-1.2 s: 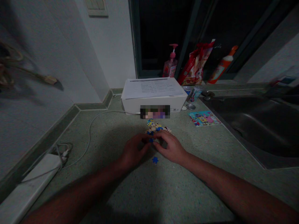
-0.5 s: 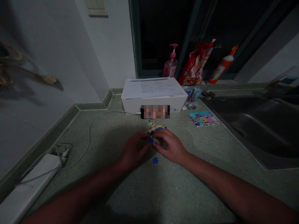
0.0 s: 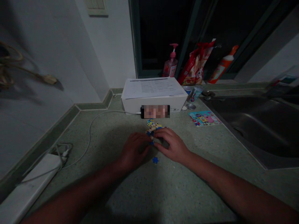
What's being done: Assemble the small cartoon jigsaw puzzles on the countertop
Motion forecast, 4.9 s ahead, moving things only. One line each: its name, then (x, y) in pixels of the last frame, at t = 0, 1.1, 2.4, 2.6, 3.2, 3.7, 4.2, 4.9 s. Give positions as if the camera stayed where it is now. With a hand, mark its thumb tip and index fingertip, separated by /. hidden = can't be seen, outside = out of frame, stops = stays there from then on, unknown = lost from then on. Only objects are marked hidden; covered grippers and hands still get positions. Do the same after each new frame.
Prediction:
dark blue jigsaw piece: (152, 143) hidden (151, 155) stops
yellow patterned jigsaw piece: hidden (164, 132) (153, 145) (153, 145) (152, 145) (153, 143) (155, 141) (175, 122)
left hand: (149, 145)/(152, 143) (155, 163)/(158, 160) (151, 146)/(152, 147) (150, 146)/(151, 148) (151, 146)/(151, 146) (150, 146)/(151, 145) stops
right hand: (155, 142)/(153, 138) (163, 133)/(162, 131) (156, 146)/(154, 147) (155, 147)/(153, 148) (156, 147)/(153, 148) (156, 146)/(152, 143) (158, 142)/(155, 139) (177, 123)/(175, 123)

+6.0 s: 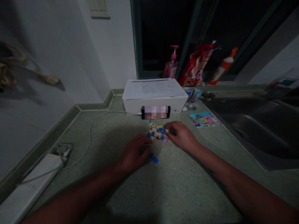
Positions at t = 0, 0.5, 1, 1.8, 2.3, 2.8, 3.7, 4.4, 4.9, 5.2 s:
white and blue patterned jigsaw piece: (166, 133) (163, 135) (154, 145) (153, 145) (154, 144) (153, 145) hidden (156, 145) stops
right hand: (167, 132)/(166, 131) (165, 135)/(164, 136) (155, 145)/(157, 144) (156, 146)/(154, 144) (155, 146)/(153, 143) (156, 146)/(153, 143) (155, 148)/(157, 151) (158, 144)/(158, 147) (157, 147)/(158, 149) (158, 145)/(158, 148)

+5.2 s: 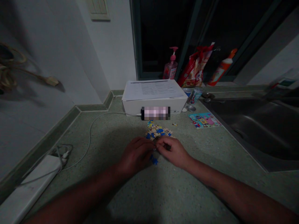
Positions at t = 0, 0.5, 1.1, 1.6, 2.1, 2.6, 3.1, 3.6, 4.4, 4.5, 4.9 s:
white and blue patterned jigsaw piece: (155, 147) hidden hidden (156, 163) stops
blue jigsaw piece: hidden hidden hidden (163, 136) (162, 136) (159, 133) (154, 147) (152, 145) (153, 144) (153, 145) (153, 147)
left hand: (151, 150)/(156, 149) (154, 157)/(157, 158) (155, 161)/(158, 163) (155, 160)/(158, 163) (149, 152)/(155, 151) (150, 150)/(154, 147) (151, 150)/(155, 146) (150, 148)/(151, 144) (149, 146)/(151, 144) (149, 146)/(151, 144) (150, 147)/(154, 147)
right hand: (158, 145)/(158, 149) (161, 137)/(158, 133) (163, 137)/(159, 136) (162, 138)/(159, 135) (164, 137)/(159, 135) (162, 135)/(159, 135) (154, 147)/(153, 143) (156, 147)/(152, 142) (156, 146)/(154, 144) (156, 147)/(155, 145) (156, 147)/(156, 149)

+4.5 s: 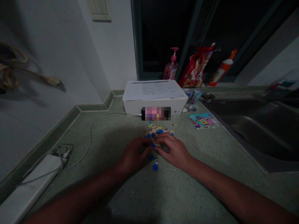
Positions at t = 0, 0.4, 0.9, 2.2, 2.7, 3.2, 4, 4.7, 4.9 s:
blue jigsaw piece: (153, 145) (153, 147) (154, 147) (154, 146) (154, 159) hidden hidden hidden (153, 159)
left hand: (149, 146)/(151, 144) (150, 147)/(154, 147) (151, 149)/(154, 146) (150, 146)/(152, 145) (146, 143)/(151, 138) (143, 140)/(150, 140) (145, 142)/(148, 144) (145, 139)/(148, 142) (144, 137)/(148, 139)
right hand: (156, 147)/(155, 145) (157, 147)/(156, 149) (158, 145)/(158, 148) (157, 150)/(152, 146) (155, 164)/(150, 160) (154, 161)/(150, 158) (154, 159)/(150, 158) (153, 159)/(150, 158) (154, 153)/(151, 153)

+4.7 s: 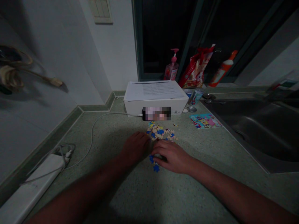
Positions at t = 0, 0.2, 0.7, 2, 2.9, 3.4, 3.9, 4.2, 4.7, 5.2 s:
pale beige jigsaw piece: hidden hidden (155, 144) (156, 145) (156, 146) (157, 145) (156, 147) (155, 146) (146, 137) hidden
left hand: (146, 139)/(149, 142) (145, 138)/(149, 139) (150, 144)/(156, 146) (152, 148)/(155, 144) (153, 150)/(157, 145) (154, 148)/(156, 145) (154, 150)/(159, 145) (154, 149)/(158, 144) (145, 140)/(149, 136) (147, 142)/(151, 140)
right hand: (154, 159)/(151, 158) (155, 153)/(152, 153) (158, 147)/(157, 148) (158, 147)/(160, 149) (158, 148)/(161, 149) (157, 147)/(160, 149) (157, 148)/(160, 150) (155, 147)/(158, 148) (159, 152)/(158, 154) (156, 161)/(155, 165)

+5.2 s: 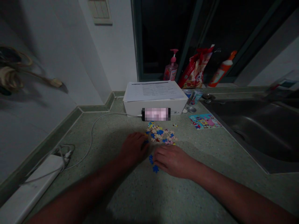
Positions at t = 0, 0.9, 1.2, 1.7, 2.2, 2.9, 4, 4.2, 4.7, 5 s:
light blue patterned jigsaw piece: hidden hidden hidden hidden (146, 138) (151, 141) (155, 146) stops
left hand: (147, 143)/(150, 141) (145, 143)/(150, 141) (144, 142)/(151, 138) (144, 141)/(149, 135) (144, 141)/(149, 137) (147, 141)/(150, 142) (152, 148)/(155, 144) stops
right hand: (155, 162)/(155, 165) (155, 162)/(155, 164) (155, 162)/(155, 163) (155, 161)/(155, 162) (155, 161)/(155, 161) (157, 151)/(154, 150) (157, 149)/(154, 146) (156, 149)/(152, 143) (158, 148)/(154, 143) (159, 148)/(154, 143)

